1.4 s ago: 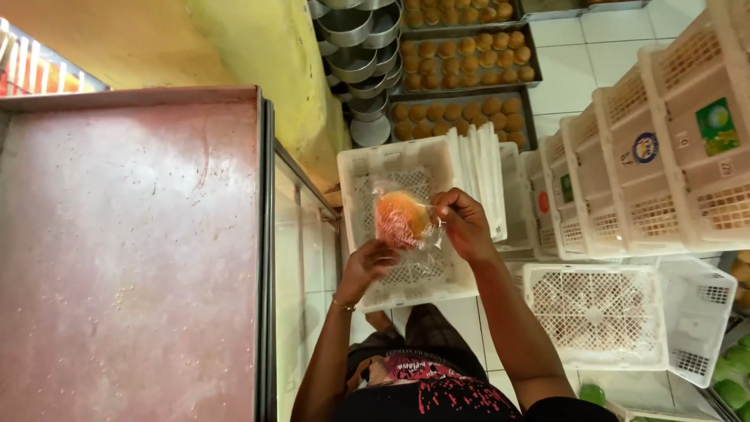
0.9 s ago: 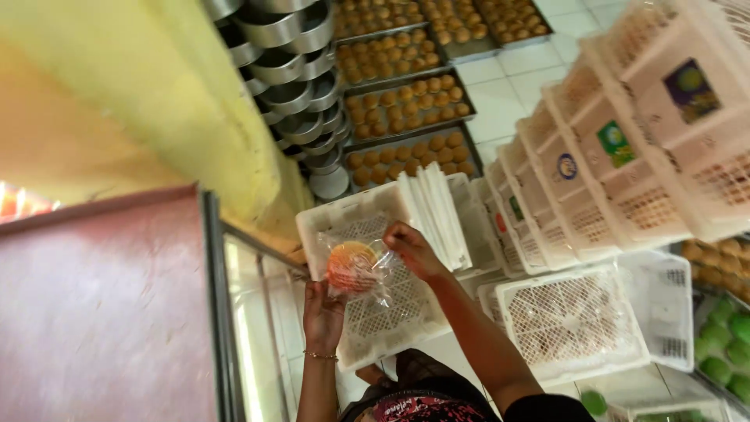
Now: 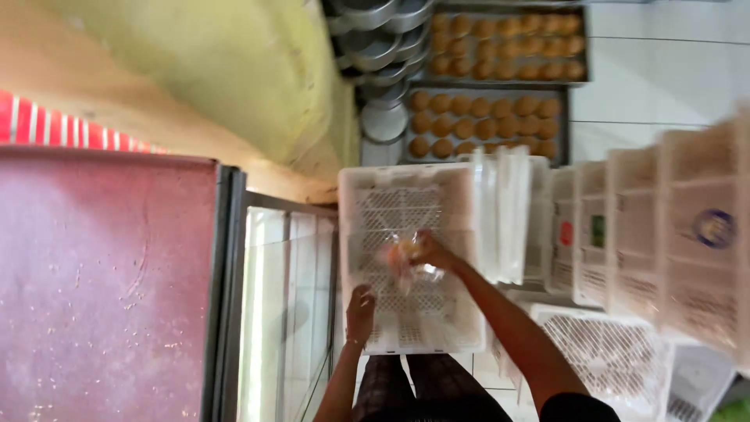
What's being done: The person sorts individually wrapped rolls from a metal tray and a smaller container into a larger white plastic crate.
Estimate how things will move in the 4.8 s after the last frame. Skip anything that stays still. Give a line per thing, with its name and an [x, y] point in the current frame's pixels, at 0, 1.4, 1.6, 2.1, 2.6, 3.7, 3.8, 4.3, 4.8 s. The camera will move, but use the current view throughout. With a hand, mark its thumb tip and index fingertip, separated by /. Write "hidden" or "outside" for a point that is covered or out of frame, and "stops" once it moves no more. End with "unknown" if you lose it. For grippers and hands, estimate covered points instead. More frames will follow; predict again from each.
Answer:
plastic-wrapped bread roll: [403, 257] [397, 183] stops
plastic-wrapped bread roll: hidden outside outside outside outside [422, 390] [434, 385] [437, 327] [415, 274]
left hand: [375, 297]/[369, 284] [392, 332]/[388, 320] [393, 391]/[390, 350] outside outside [335, 386]/[365, 373] [355, 379]/[382, 370] [377, 310]/[387, 311] [389, 267]/[389, 267]
right hand: [408, 264]/[412, 239] [462, 130]/[463, 112] [479, 88]/[465, 80] outside outside [516, 384]/[491, 368] [534, 376]/[510, 365] [510, 321]/[499, 329] [448, 260]/[443, 262]

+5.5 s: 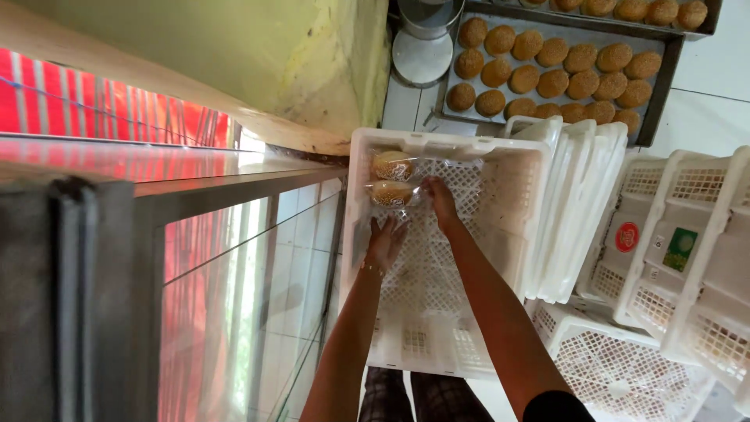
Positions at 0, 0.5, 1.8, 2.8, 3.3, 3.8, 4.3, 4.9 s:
plastic-wrapped bread roll: [391, 193] [390, 189] outside stops
left hand: [391, 217]/[376, 216] [383, 186]/[373, 195] outside outside outside outside outside outside
right hand: [431, 177]/[423, 179] [423, 169]/[425, 166] outside outside outside outside outside outside

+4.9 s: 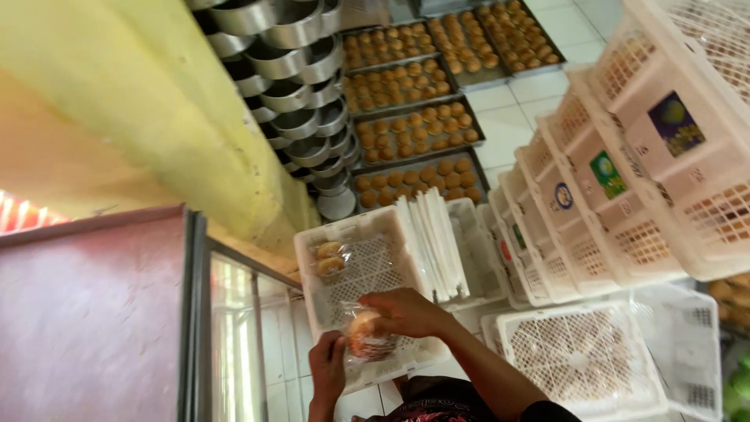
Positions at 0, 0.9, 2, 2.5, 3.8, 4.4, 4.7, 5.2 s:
plastic-wrapped bread roll: [369, 334] [353, 284] [359, 240] stops
plastic-wrapped bread roll: outside outside outside outside outside [199, 403] [316, 326] [352, 323]
left hand: [346, 339]/[348, 340] [324, 318]/[324, 323] [359, 351]/[357, 341] unknown
right hand: [378, 328]/[362, 301] [371, 301]/[351, 273] [360, 211]/[367, 199] [160, 267]/[142, 259] outside [203, 383]/[213, 380] [340, 299]/[346, 294] [368, 306]/[369, 305]

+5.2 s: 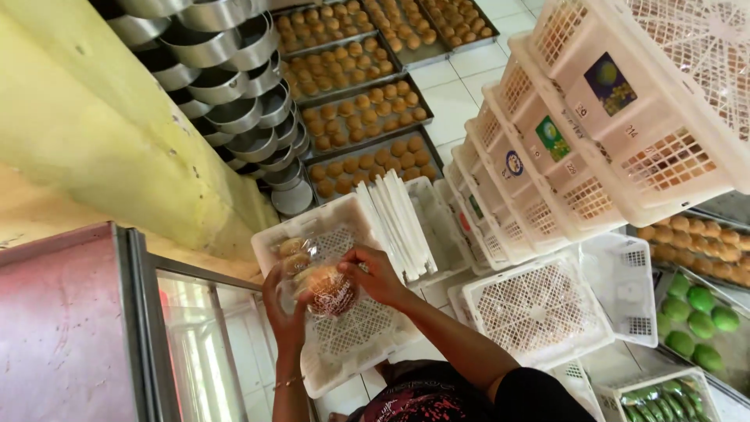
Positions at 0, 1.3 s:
plastic-wrapped bread roll: [327, 290] [298, 277]
left hand: [307, 294]/[281, 271] [299, 291]/[296, 294]
right hand: [342, 267]/[342, 267] [314, 247]/[313, 249]

